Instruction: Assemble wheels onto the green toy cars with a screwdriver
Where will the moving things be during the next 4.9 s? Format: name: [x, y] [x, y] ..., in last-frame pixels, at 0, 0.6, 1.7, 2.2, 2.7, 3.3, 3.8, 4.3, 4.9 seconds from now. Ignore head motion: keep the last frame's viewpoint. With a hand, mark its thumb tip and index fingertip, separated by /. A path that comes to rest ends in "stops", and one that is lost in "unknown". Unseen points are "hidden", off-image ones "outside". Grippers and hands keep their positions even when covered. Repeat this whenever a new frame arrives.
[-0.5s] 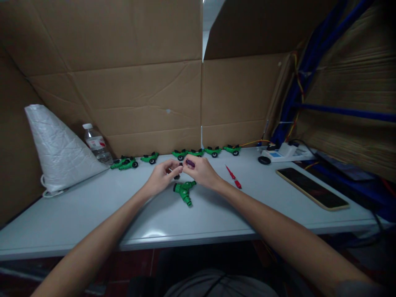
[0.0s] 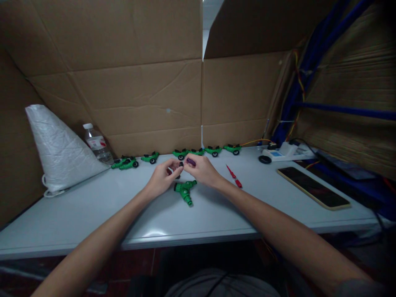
blue and red screwdriver: [190, 163] [188, 161] [187, 162] [187, 160] [185, 165] [187, 163] [189, 161] [184, 168] [193, 163]
left hand: [183, 169]/[183, 168] [182, 166]/[182, 171] [178, 161]/[181, 164] [183, 169]/[183, 165] [181, 163]/[176, 177] [179, 161]/[177, 172] [179, 159]/[177, 172] [179, 161]/[172, 173] [179, 166]/[177, 171]

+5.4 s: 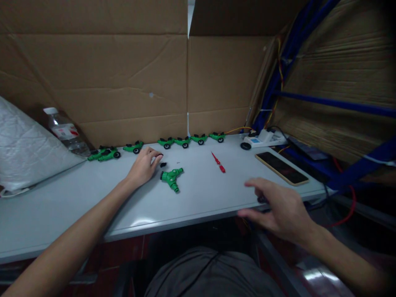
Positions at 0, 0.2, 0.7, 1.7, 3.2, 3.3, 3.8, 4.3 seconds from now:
green Y-shaped plastic body: [171, 177] [171, 177] [171, 177] [171, 177] [171, 177] [171, 177] [168, 179] [164, 168]
blue and red screwdriver: [261, 199] [262, 233] hidden hidden [182, 153] [182, 153] [184, 163] [182, 154]
left hand: [162, 156]/[163, 156] [163, 156]/[163, 156] [162, 157]/[163, 156] [162, 157]/[163, 156] [156, 164]/[153, 163] [156, 162]/[153, 161] [174, 180]/[168, 173] [172, 172]/[168, 167]
right hand: [235, 208]/[239, 195] [243, 226]/[242, 230] [208, 244]/[203, 246] [203, 254]/[193, 246] [181, 158]/[179, 156] [178, 160]/[178, 160] [181, 175]/[178, 171] [174, 160]/[173, 159]

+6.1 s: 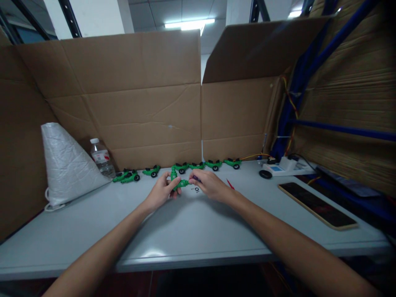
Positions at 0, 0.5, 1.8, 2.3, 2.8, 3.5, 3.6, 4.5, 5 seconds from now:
blue and red screwdriver: [196, 177] [200, 179] [193, 180] hidden hidden [213, 190] [213, 190] hidden hidden
black rubber O-ring: [189, 181] [195, 180] hidden [197, 186] stops
left hand: [182, 178]/[178, 180] [178, 173]/[173, 178] [180, 180]/[176, 173] [178, 177]/[180, 180] [178, 176]/[180, 179] [176, 173]/[175, 177] [176, 173]/[175, 177] [182, 180]/[181, 181] [183, 179]/[179, 186]
right hand: [190, 180]/[191, 183] [196, 180]/[195, 184] [182, 181]/[186, 185] [204, 173]/[207, 180] [202, 187]/[207, 179] [221, 181]/[221, 177] unknown

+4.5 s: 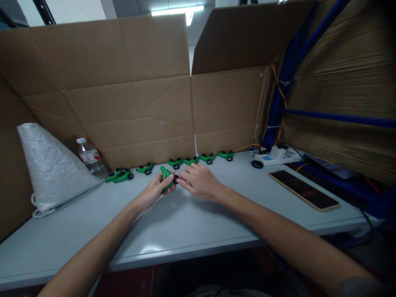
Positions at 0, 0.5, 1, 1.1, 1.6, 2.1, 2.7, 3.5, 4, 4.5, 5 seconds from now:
red screwdriver: hidden hidden hidden hidden [188, 181] [193, 172] [187, 176] [187, 177] [185, 175] [186, 179] [187, 180]
small pale retaining ring: hidden hidden hidden hidden [180, 184] [176, 196] stops
left hand: [174, 176]/[175, 176] [175, 175]/[173, 182] [175, 179]/[174, 186] [176, 180]/[174, 186] [180, 182]/[174, 179] [175, 175]/[171, 178] [175, 174]/[173, 183] [175, 174]/[175, 183] [177, 175]/[175, 183] [173, 172]/[175, 177] [167, 168]/[167, 176]
right hand: [179, 182]/[182, 180] [177, 183]/[184, 184] [176, 187]/[182, 185] [176, 188]/[182, 186] [183, 184]/[194, 187] [188, 173]/[194, 176] [177, 177]/[187, 185] [178, 180]/[178, 173] [177, 176]/[179, 177] [180, 180]/[176, 173] [187, 177]/[179, 174]

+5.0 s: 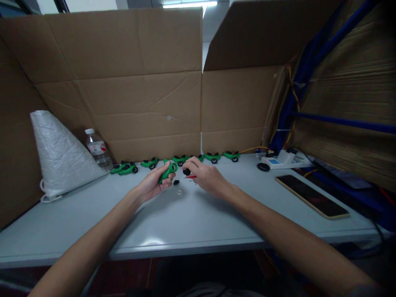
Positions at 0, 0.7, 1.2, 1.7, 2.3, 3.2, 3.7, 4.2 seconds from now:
green Y-shaped plastic body: [168, 171] [167, 169] [169, 172] [172, 172] [174, 174] stops
red screwdriver: [192, 177] [184, 178] [190, 164] hidden hidden [191, 176] stops
white plastic washer: [174, 167] [173, 166] [174, 169] [177, 173] hidden hidden hidden [185, 177]
left hand: [172, 164]/[172, 171] [171, 163]/[170, 171] [174, 164]/[170, 173] [177, 166]/[173, 178] [178, 168]/[175, 181] [185, 173]/[178, 179] [181, 167]/[179, 180] [181, 168]/[182, 180]
right hand: [192, 174]/[184, 170] [187, 182]/[185, 179] [190, 165]/[188, 165] [181, 178]/[183, 177] [179, 179]/[183, 178] [182, 182]/[188, 183] [184, 178]/[187, 176] [182, 178]/[184, 179]

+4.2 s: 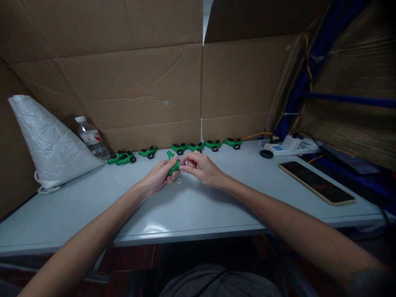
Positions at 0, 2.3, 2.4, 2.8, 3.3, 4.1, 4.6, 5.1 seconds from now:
green Y-shaped plastic body: [174, 164] hidden [160, 153] [162, 149] [169, 153] [184, 180] [185, 188] [186, 190]
red screwdriver: [189, 163] [196, 162] [196, 162] [196, 162] [195, 162] [201, 162] [200, 172] [198, 172]
white plastic washer: [184, 166] [187, 176] stops
right hand: [181, 167]/[182, 168] [189, 157]/[186, 155] [189, 157]/[186, 154] [187, 159]/[184, 156] [188, 156]/[183, 146] [190, 171]/[194, 175] [196, 183]/[194, 184] [194, 181]/[195, 180]

